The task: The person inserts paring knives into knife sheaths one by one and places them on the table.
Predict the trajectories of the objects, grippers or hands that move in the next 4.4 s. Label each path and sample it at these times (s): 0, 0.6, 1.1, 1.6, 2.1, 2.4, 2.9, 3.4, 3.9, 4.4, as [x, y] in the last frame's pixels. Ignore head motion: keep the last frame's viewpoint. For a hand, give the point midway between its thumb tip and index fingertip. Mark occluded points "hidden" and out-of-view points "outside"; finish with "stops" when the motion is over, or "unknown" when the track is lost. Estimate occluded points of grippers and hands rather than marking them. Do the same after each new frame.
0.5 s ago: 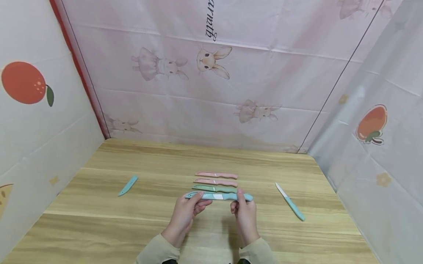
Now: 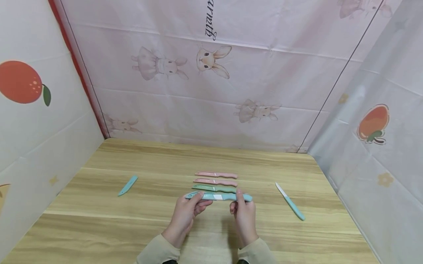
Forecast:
left hand: [202, 192] [202, 193] [203, 195] [203, 192] [190, 187] [188, 186] [188, 193] [190, 199] [187, 195] [137, 180]
right hand: [234, 192] [233, 194] [230, 195] [232, 192] [237, 189] [240, 190] [230, 200] [227, 205] [234, 207] [262, 196]

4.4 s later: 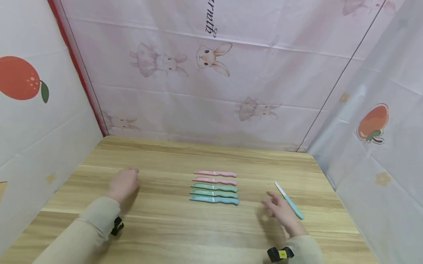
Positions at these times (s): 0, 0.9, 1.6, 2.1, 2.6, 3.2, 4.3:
blue-handled paring knife: [289, 200] [288, 200] [290, 196] [281, 189] [252, 192] [243, 193] [240, 197]
blue knife sheath: [128, 183] [130, 180] [154, 182] [186, 188] [198, 190] [202, 192] [203, 195]
left hand: [136, 178] [124, 184] [154, 181] [185, 185] [197, 187] [202, 188] [204, 190]
right hand: [262, 195] [288, 206] [289, 198] [288, 186] [262, 188] [252, 188] [250, 192]

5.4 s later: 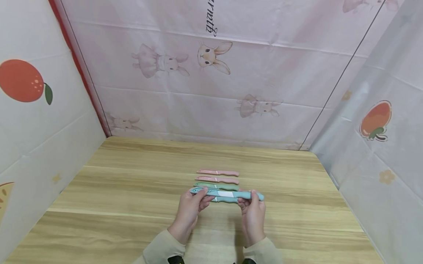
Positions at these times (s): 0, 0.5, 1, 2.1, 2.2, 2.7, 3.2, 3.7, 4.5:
blue-handled paring knife: [238, 194] [237, 195] [236, 196] [234, 196] [235, 196] [234, 197] [233, 196] [231, 196] [228, 191]

